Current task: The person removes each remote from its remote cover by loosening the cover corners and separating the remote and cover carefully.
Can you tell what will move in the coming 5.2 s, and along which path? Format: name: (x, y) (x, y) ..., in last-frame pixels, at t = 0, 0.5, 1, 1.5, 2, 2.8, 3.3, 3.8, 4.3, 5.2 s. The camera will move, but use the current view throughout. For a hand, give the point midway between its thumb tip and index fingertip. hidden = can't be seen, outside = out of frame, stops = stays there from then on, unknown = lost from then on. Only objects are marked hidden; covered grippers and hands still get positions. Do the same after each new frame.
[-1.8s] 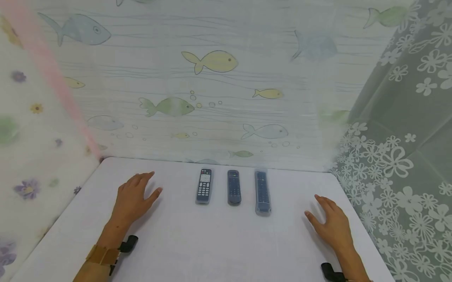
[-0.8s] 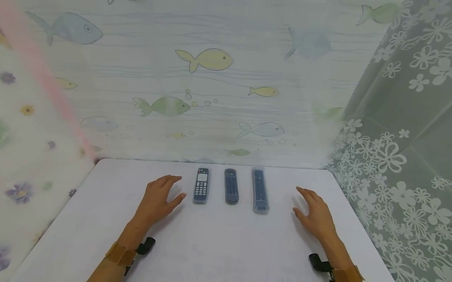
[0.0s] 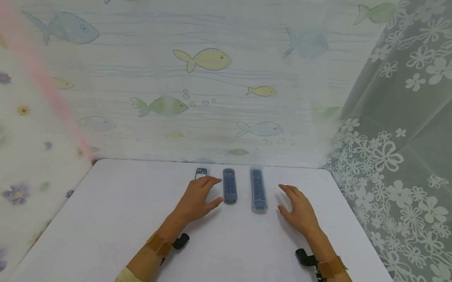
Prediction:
long black remote with colored buttons: (258, 190) (258, 190) (259, 191) (259, 192) (261, 192) (257, 200) (248, 202) (233, 225) (227, 235) (225, 241)
long translucent remote cover: (258, 190) (258, 190) (259, 191) (259, 193) (261, 192) (257, 200) (248, 200) (232, 228) (226, 236) (225, 242)
left hand: (221, 190) (249, 198) (254, 199) (254, 202) (256, 201) (252, 201) (243, 200) (232, 199) (225, 199) (224, 208)
right hand: (277, 196) (269, 197) (263, 199) (261, 200) (263, 200) (257, 203) (249, 201) (238, 200) (231, 202) (228, 208)

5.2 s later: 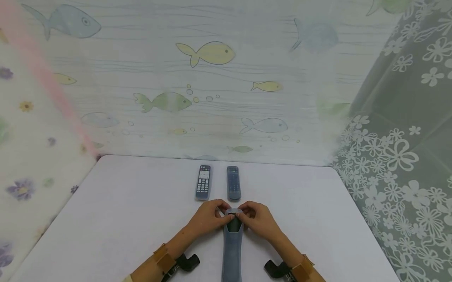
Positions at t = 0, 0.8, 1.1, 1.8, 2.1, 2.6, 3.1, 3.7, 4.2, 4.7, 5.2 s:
long black remote with colored buttons: (232, 248) (233, 247) (232, 247) (237, 235) (240, 227) (240, 221) (242, 213) (252, 220) (257, 228) (259, 231) (256, 231)
long translucent remote cover: (232, 248) (232, 248) (232, 247) (236, 237) (240, 227) (240, 222) (242, 206) (251, 212) (256, 220) (257, 224) (251, 233)
left hand: (231, 213) (230, 210) (227, 210) (231, 199) (232, 196) (230, 195) (227, 194) (239, 213) (245, 224) (246, 229) (242, 232)
right hand: (235, 212) (236, 210) (236, 211) (247, 200) (248, 197) (251, 197) (252, 198) (259, 207) (260, 217) (260, 220) (260, 224)

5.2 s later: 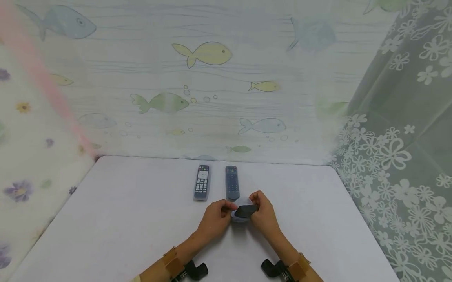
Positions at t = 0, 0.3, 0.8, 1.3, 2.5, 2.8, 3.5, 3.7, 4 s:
long black remote with colored buttons: (244, 212) (241, 206) (240, 205) (239, 203) (243, 205) (247, 204) (251, 200) (254, 198) (256, 194)
long translucent remote cover: (239, 213) (237, 213) (237, 212) (236, 210) (235, 203) (235, 204) (238, 208) (239, 207) (239, 204)
right hand: (249, 206) (249, 202) (248, 201) (248, 200) (237, 201) (242, 201) (251, 195) (254, 195) (256, 192)

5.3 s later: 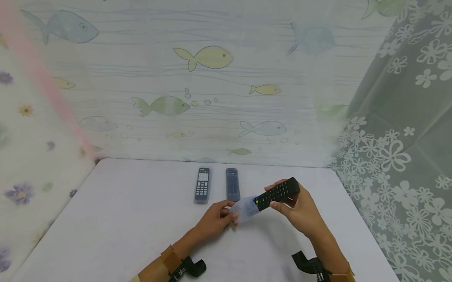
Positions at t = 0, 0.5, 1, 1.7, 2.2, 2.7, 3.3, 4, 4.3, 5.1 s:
long black remote with colored buttons: (270, 197) (276, 195) (284, 192) (309, 199) (314, 209) (314, 213) stops
long translucent remote cover: (244, 209) (244, 209) (243, 212) (234, 221) (189, 214) (155, 206) (151, 203) stops
left hand: (236, 211) (237, 212) (234, 211) (226, 215) (186, 202) (154, 191) (152, 187) (153, 185) (153, 183) (177, 181)
right hand: (269, 195) (275, 194) (288, 184) (309, 186) (311, 195) (314, 199) (314, 203) (317, 205) (318, 205) (283, 185)

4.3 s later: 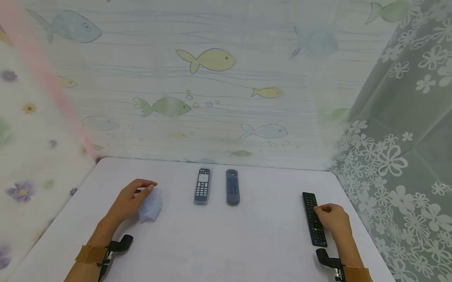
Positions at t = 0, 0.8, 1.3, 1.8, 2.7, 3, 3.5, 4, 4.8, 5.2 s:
black remote with white buttons: (202, 186) (202, 186) (202, 186) (202, 186) (203, 187) (203, 187) (205, 190) (209, 198) (224, 222) (224, 226)
short translucent remote cover: (202, 187) (202, 187) (202, 187) (202, 187) (203, 188) (203, 188) (205, 191) (209, 198) (224, 219) (225, 219)
left hand: (153, 185) (177, 183) (191, 183) (194, 184) (198, 193) (198, 195) (200, 197) (206, 202) (221, 224) (221, 215)
right hand: (318, 208) (283, 188) (247, 186) (220, 187) (203, 197) (203, 198) (206, 199) (209, 200) (223, 218) (228, 217)

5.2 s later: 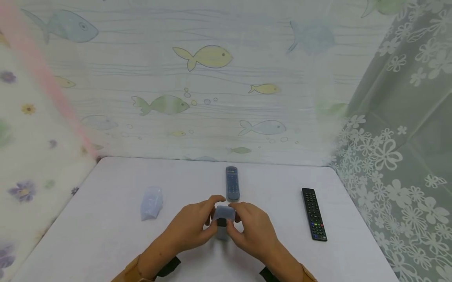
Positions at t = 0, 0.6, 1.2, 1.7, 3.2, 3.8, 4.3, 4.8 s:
black remote with white buttons: (223, 222) (224, 221) (222, 231) (226, 217) (228, 246) (227, 244) (226, 242) (228, 239)
short translucent remote cover: (224, 216) (224, 223) (222, 233) (226, 213) (227, 248) (227, 245) (226, 243) (228, 240)
right hand: (227, 214) (233, 209) (235, 209) (234, 209) (232, 218) (231, 217) (233, 216) (233, 211)

